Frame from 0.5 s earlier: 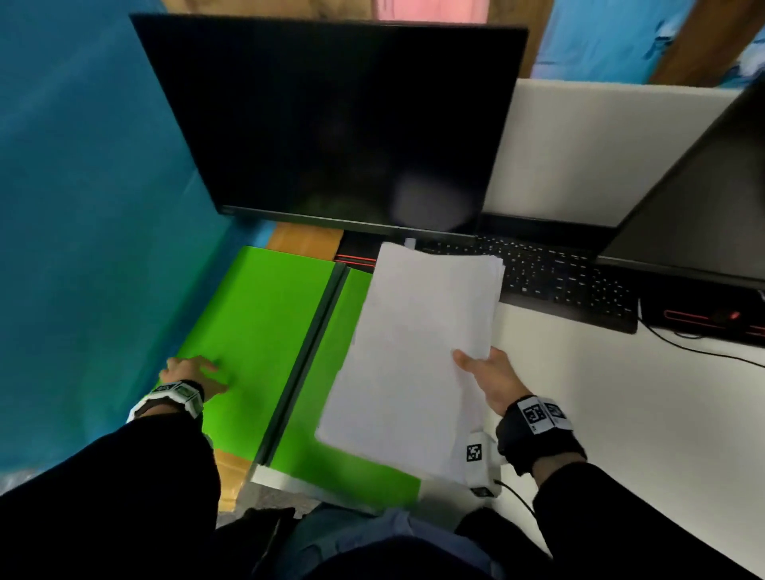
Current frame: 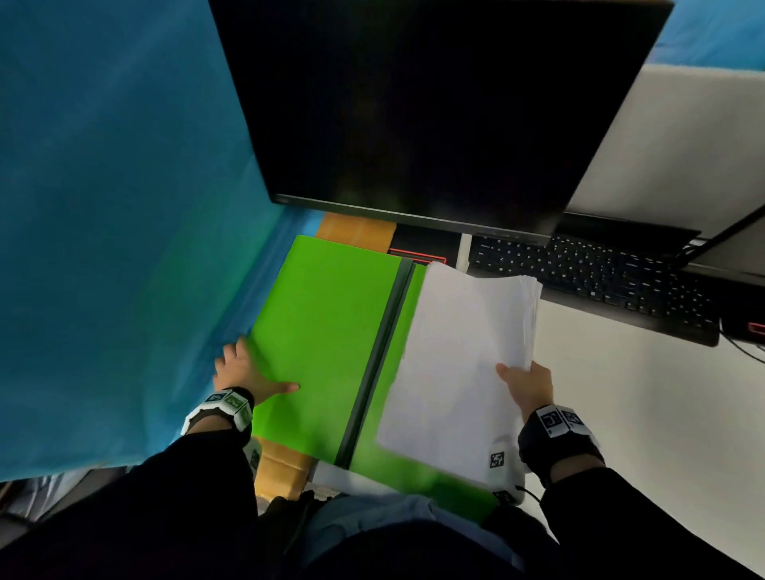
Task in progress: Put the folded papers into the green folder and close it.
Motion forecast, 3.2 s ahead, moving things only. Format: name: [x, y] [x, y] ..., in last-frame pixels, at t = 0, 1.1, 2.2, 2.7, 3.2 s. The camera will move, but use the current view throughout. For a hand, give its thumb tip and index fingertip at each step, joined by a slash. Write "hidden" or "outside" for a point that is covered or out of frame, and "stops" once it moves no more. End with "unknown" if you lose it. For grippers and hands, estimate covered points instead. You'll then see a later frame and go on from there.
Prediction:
green folder: [368, 365] [360, 361] [465, 383] [483, 396] [563, 417]
left hand: [298, 389]/[239, 338] [284, 354]/[302, 358] [323, 345]/[335, 340] [423, 382]/[423, 352] [496, 400]/[487, 369]
right hand: [497, 367]/[505, 368] [500, 383]/[512, 381] [529, 363]/[550, 377] [556, 420]/[560, 422] [649, 442]/[641, 425]

